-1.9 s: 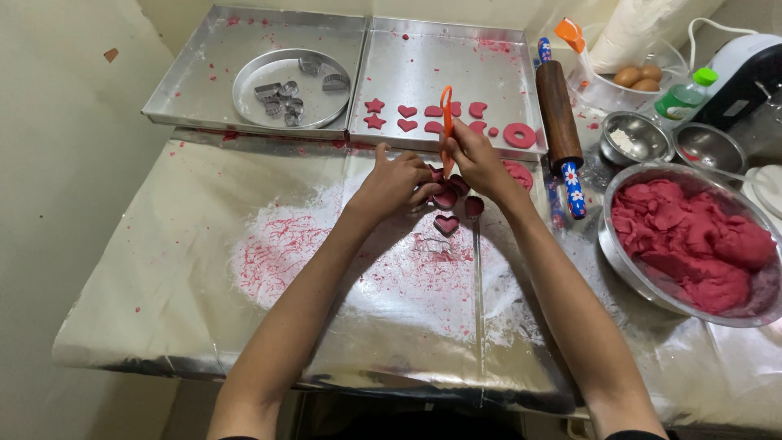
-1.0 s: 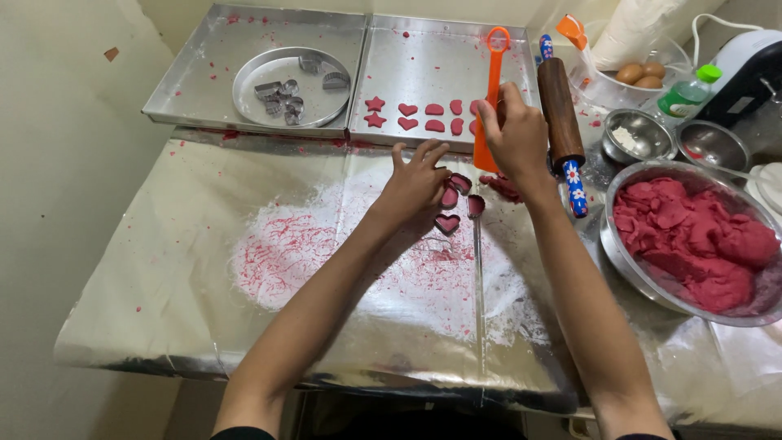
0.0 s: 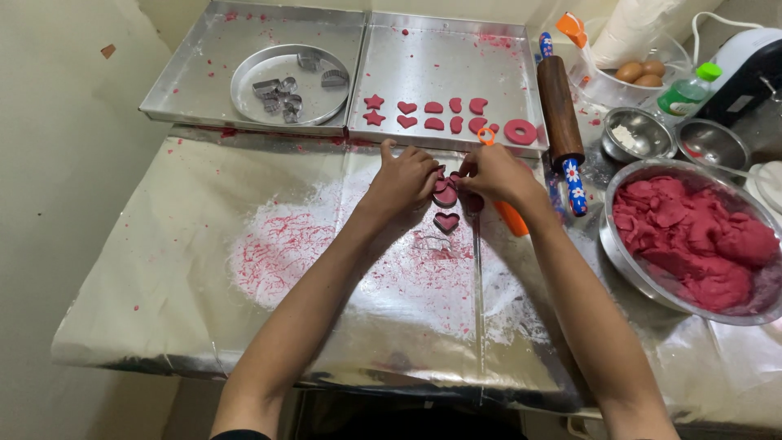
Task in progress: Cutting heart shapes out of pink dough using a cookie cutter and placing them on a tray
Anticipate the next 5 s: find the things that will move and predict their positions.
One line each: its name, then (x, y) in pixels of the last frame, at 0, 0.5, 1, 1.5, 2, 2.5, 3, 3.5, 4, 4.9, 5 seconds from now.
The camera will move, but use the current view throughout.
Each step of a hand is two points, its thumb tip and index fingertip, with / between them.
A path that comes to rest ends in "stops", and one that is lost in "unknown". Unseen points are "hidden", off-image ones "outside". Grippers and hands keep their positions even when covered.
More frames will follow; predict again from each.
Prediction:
left hand: (438, 174)/(438, 167) (438, 175)/(438, 168) (437, 173)/(439, 168) (438, 175)/(439, 170) (437, 175)/(437, 169) (428, 175)/(433, 173) stops
right hand: (457, 185)/(459, 181) (458, 186)/(463, 183) (459, 180)/(467, 180) (466, 179)/(469, 175) (456, 182)/(451, 179) (445, 181)/(448, 186) (446, 183)/(452, 195) (440, 180)/(450, 189) (438, 182)/(445, 183) stops

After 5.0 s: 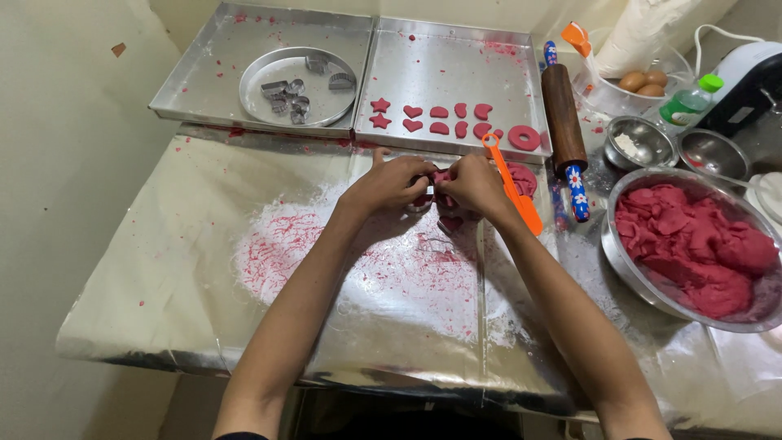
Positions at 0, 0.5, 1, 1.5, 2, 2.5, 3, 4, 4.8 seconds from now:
orange plastic spatula: (512, 185) (512, 185) (512, 185) (512, 185) (512, 185) (512, 185) (512, 185) (465, 139) (452, 172)
scrap of pink dough: (441, 177) (442, 177) (448, 163) (483, 137) (522, 174) hidden hidden hidden hidden
left hand: (428, 179)/(436, 174) (429, 178)/(439, 173) (429, 178)/(435, 172) (425, 167)/(432, 165) (430, 172)/(430, 173) (432, 191)/(429, 174) (428, 196)/(423, 170) (420, 207)/(421, 180) (420, 210)/(421, 178)
right hand: (440, 187)/(445, 190) (438, 191)/(446, 194) (436, 173)/(443, 177) (466, 147)/(478, 146) (527, 162)/(533, 163) (449, 198)/(444, 193) (488, 175)/(517, 165) (459, 128)/(462, 124) (452, 172)/(455, 167)

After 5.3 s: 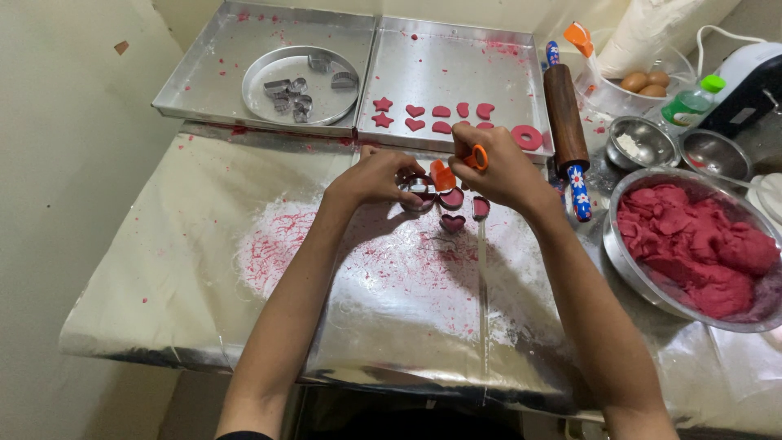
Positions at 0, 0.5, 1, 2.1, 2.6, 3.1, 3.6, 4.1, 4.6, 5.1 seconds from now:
orange plastic spatula: (459, 167) (464, 168) (488, 152) (546, 131) (606, 137) (643, 163) (531, 177) (480, 206) (470, 215) (470, 210)
left hand: (422, 211)/(423, 177) (422, 211)/(423, 178) (430, 212)/(430, 174) (437, 212)/(443, 212) (455, 196)/(454, 190) (520, 170)/(524, 165) (424, 211)/(421, 170) (425, 211)/(422, 176) stops
right hand: (456, 166)/(458, 160) (460, 159)/(467, 160) (489, 145)/(498, 146) (542, 119)/(566, 115) (595, 123)/(617, 123) (611, 150)/(635, 156) (525, 170)/(524, 163) (483, 198)/(482, 196) (471, 208)/(467, 209) (473, 208)/(469, 206)

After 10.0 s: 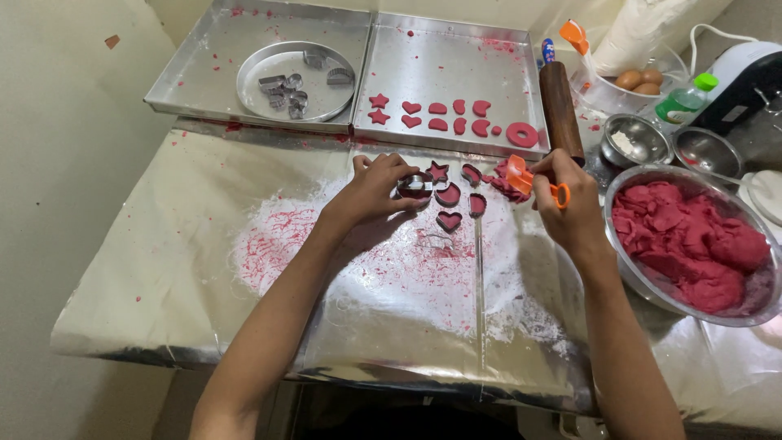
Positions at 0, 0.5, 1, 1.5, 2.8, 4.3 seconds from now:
orange plastic spatula: (536, 185) (497, 193) (506, 172) (518, 132) (487, 174) (550, 160)
left hand: (422, 209)/(417, 172) (423, 209)/(418, 172) (423, 209)/(418, 173) (422, 208)/(417, 173) (441, 196)/(435, 175) (434, 194)/(432, 167)
right hand: (537, 177)/(531, 175) (502, 192)/(495, 185) (506, 166)/(524, 167) (540, 97)/(546, 105) (510, 155)/(510, 170) (563, 133)/(570, 148)

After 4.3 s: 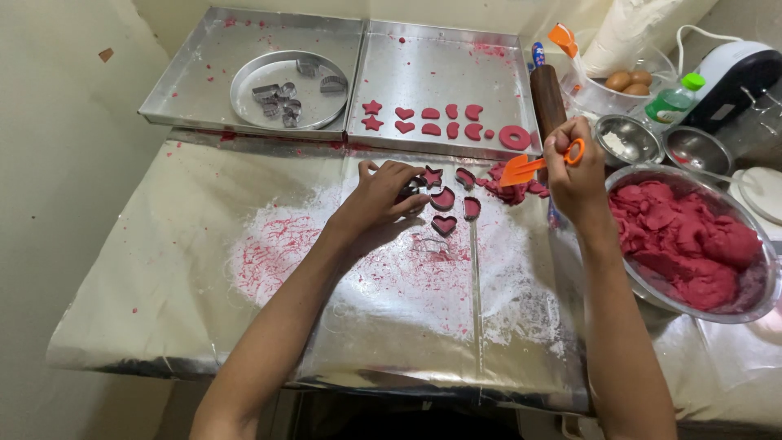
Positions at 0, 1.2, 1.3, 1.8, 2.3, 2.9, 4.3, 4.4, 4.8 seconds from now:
orange plastic spatula: (541, 163) (550, 161) (551, 158) (543, 156) (547, 151) (533, 157) (551, 149) (555, 149) (547, 149)
left hand: (428, 199)/(425, 172) (424, 198)/(418, 170) (422, 197)/(416, 168) (416, 191)/(408, 168) (415, 192)/(408, 170) (419, 195)/(411, 174) stops
right hand: (553, 135)/(561, 150) (560, 137)/(567, 136) (558, 127)/(575, 130) (531, 138)/(541, 145) (534, 138)/(543, 143) (518, 146)/(526, 156) (549, 131)/(540, 146) (556, 130)/(547, 145) (544, 136)/(537, 152)

